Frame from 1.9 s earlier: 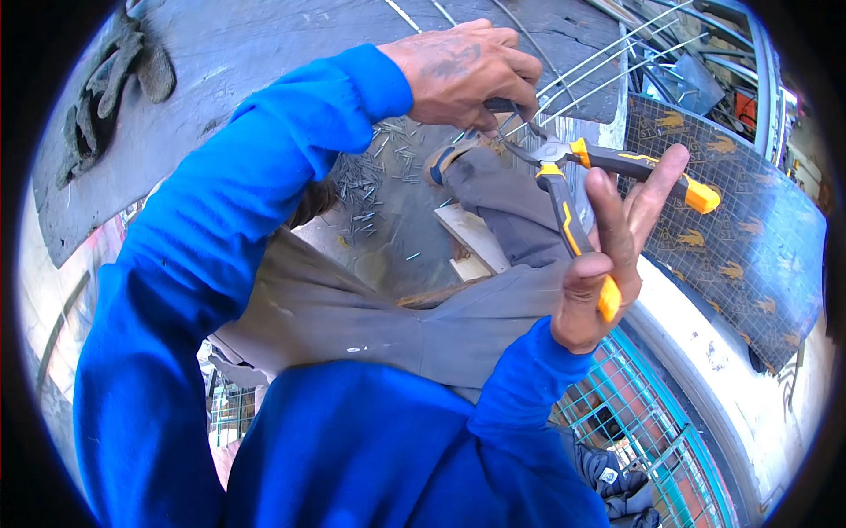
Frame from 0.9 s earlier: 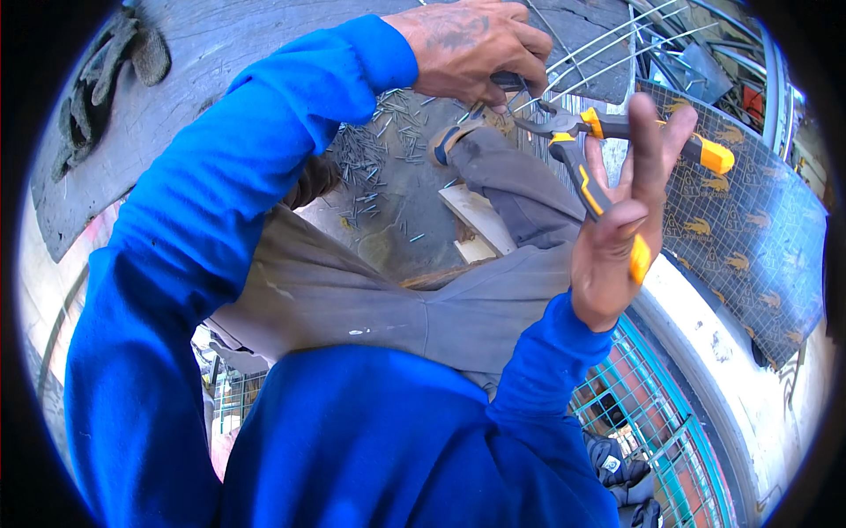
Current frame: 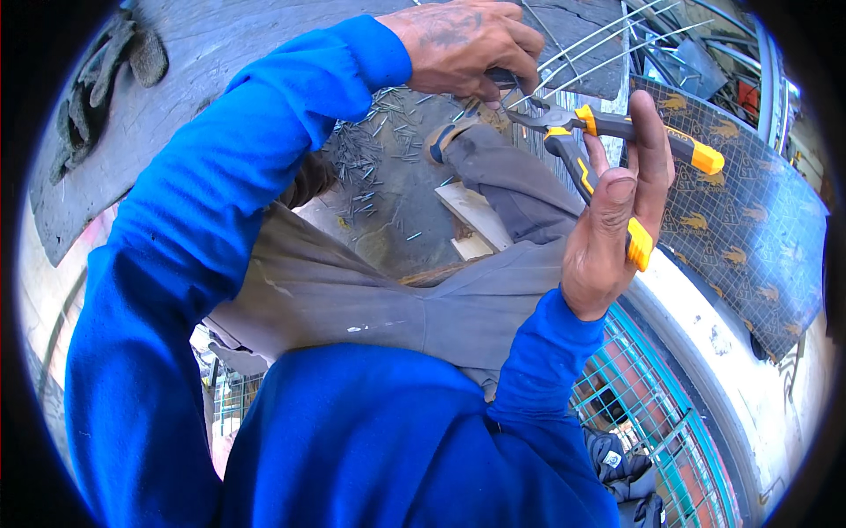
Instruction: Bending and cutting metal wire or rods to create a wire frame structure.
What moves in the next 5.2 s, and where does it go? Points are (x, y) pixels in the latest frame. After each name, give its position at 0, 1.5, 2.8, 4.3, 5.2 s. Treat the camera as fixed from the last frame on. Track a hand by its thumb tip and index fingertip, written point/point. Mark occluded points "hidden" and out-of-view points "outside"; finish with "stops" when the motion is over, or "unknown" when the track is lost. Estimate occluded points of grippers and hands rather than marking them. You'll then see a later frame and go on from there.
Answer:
right hand: (624, 181)/(649, 106) (521, 162)/(724, 216) (550, 151)/(706, 176) (597, 150)/(692, 165) (591, 154)/(697, 152)

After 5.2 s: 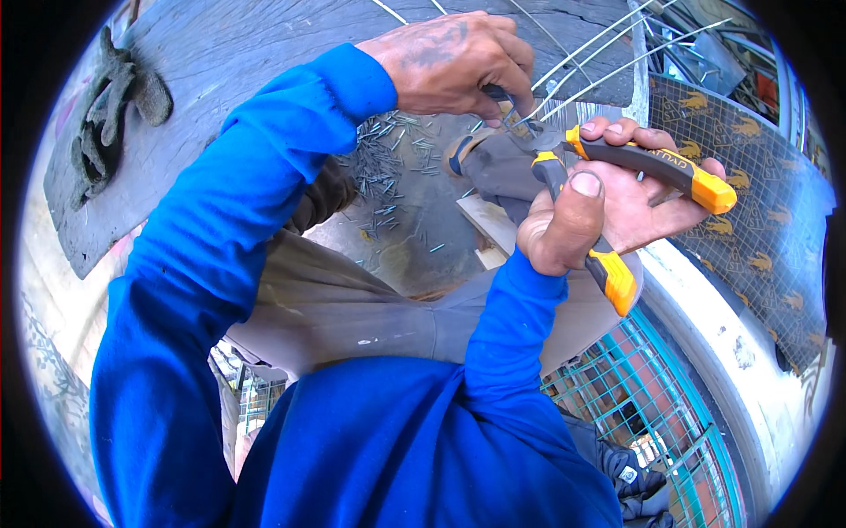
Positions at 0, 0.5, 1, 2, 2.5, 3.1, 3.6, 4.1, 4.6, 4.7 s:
yellow and black cutting pliers: (574, 152) (585, 158) (590, 152) (600, 161) (699, 187) (606, 35) (603, 40) (632, 54) (568, 183) (528, 204)
left hand: (491, 119)/(521, 106) (478, 121)/(507, 99) (482, 118)/(513, 96) (484, 118)/(513, 95) (484, 118)/(510, 94) (479, 118)/(510, 97) (479, 117)/(510, 95) (482, 121)/(513, 97) (474, 117)/(505, 95) (472, 116)/(504, 94)
right hand: (590, 178)/(710, 165) (565, 177)/(708, 181) (573, 170)/(707, 170) (617, 202)/(758, 232) (748, 150)/(779, 136) (585, 57)/(589, 46) (575, 63)/(588, 53) (612, 52)/(604, 35) (571, 124)/(563, 127) (539, 125)/(530, 132)

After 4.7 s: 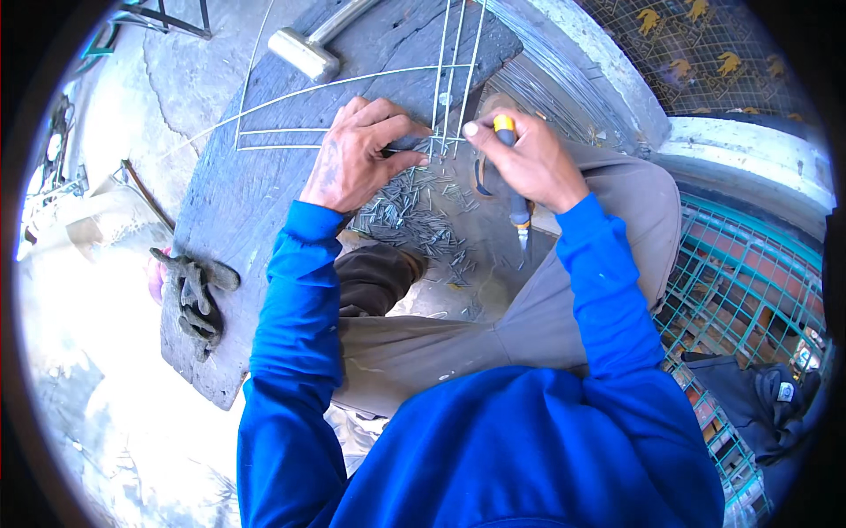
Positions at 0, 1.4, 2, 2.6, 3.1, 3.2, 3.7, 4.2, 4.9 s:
yellow and black cutting pliers: (516, 191) (471, 26) (509, 69) (503, 98) (501, 117) (504, 117) (502, 123) (477, 124) (473, 124)
left hand: (419, 164)/(423, 133) (416, 165)/(420, 133) (414, 164)/(417, 133) (415, 166)/(417, 133) (413, 164)/(414, 133) (414, 164)/(414, 133) (413, 162)/(414, 133) (415, 161)/(417, 131) (419, 162)/(426, 86)
right hand: (466, 130)/(476, 136) (468, 43)/(472, 32) (477, 71)/(481, 62) (473, 98)/(476, 88) (475, 109)/(479, 95) (480, 111)/(478, 94) (454, 130)/(471, 81) (444, 165)/(467, 87) (444, 161)/(459, 90)

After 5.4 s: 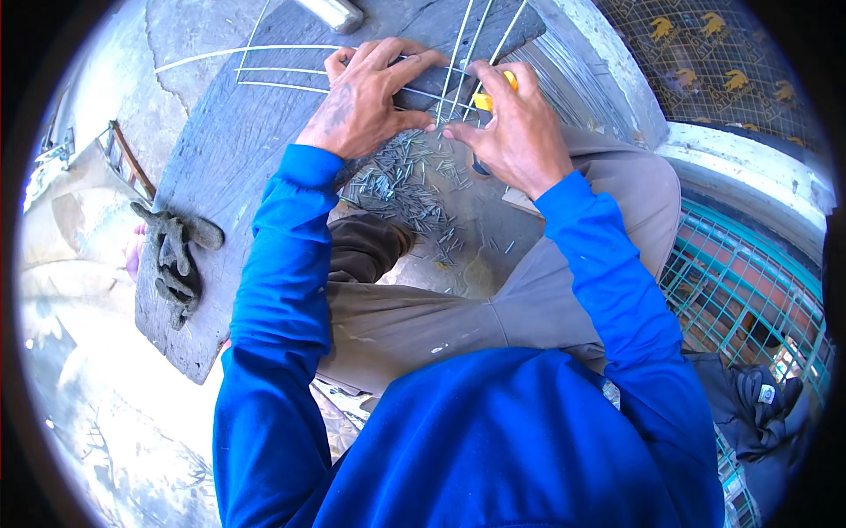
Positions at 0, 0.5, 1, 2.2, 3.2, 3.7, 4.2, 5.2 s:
yellow and black cutting pliers: (486, 100) (484, 109) (481, 112) (393, 124) (391, 123) (499, 95) (402, 21) (558, 35)
metal wire frame: (456, 87) (454, 88) (453, 88) (368, 102) (359, 101) (364, 96) (366, 97) (357, 99)
left hand: (427, 127)/(444, 57) (426, 126)/(442, 61) (424, 121)/(441, 65) (331, 134)/(354, 73) (352, 102)/(349, 76) (354, 100)/(352, 75) (356, 99)/(353, 74) (366, 132)/(349, 80)
right hand: (451, 133)/(474, 73) (451, 133)/(472, 76) (451, 131)/(471, 78) (358, 148)/(389, 87) (356, 146)/(380, 83) outside outside (623, 27)/(624, 27)

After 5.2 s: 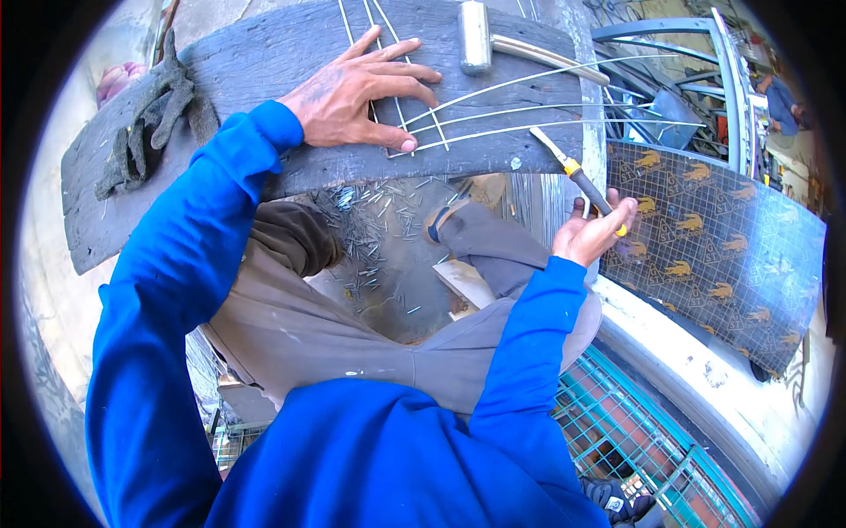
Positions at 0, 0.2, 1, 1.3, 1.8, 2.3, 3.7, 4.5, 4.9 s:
yellow and black cutting pliers: (579, 178) (571, 176) (556, 156) (582, 186) (514, 124) (474, 103) (579, 183) (541, 163) (592, 173)
left hand: (408, 152)/(428, 102) (416, 111)/(428, 97) (419, 110)/(437, 96) (423, 112)/(441, 97) (422, 105)/(444, 93) (426, 104)/(450, 93) (409, 157)/(443, 93) (414, 167)/(429, 97) (446, 134)/(446, 99)
right hand: (630, 203)/(629, 200) (610, 201)/(621, 198) (553, 192)/(589, 166) (586, 220)/(601, 210) (574, 163)/(583, 149) (546, 104)/(545, 94) (599, 231)/(611, 215) (540, 208)/(556, 192) (587, 218)/(595, 211)

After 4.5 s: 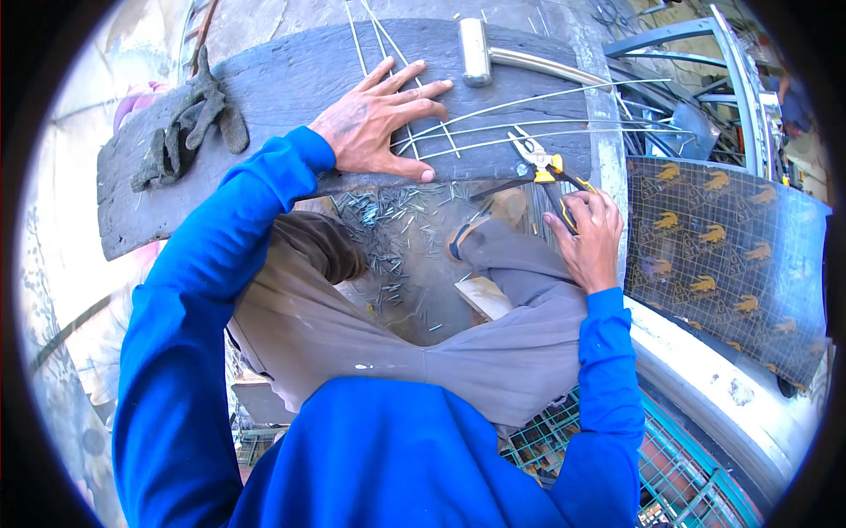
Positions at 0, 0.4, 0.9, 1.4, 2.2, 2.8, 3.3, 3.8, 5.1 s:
yellow and black cutting pliers: (550, 173) (593, 174) (247, 83) (248, 109) stops
metal wire frame: (431, 132) (449, 133) (459, 136) (447, 139) stops
left hand: (427, 177)/(440, 113) (455, 146)/(456, 114) (468, 135)/(465, 119) (434, 120)/(457, 116) (434, 120)/(457, 102) (434, 117)/(445, 95) (408, 132)/(422, 120) (416, 139)/(425, 123) (413, 120)/(443, 101)
right hand: (553, 219)/(568, 202) (593, 220)/(602, 214) (250, 137)/(267, 120) (500, 143)/(493, 133) (486, 146)/(487, 138) (490, 150)/(489, 141) (493, 150)/(492, 140) (500, 151)/(499, 142) (515, 117)/(512, 98)

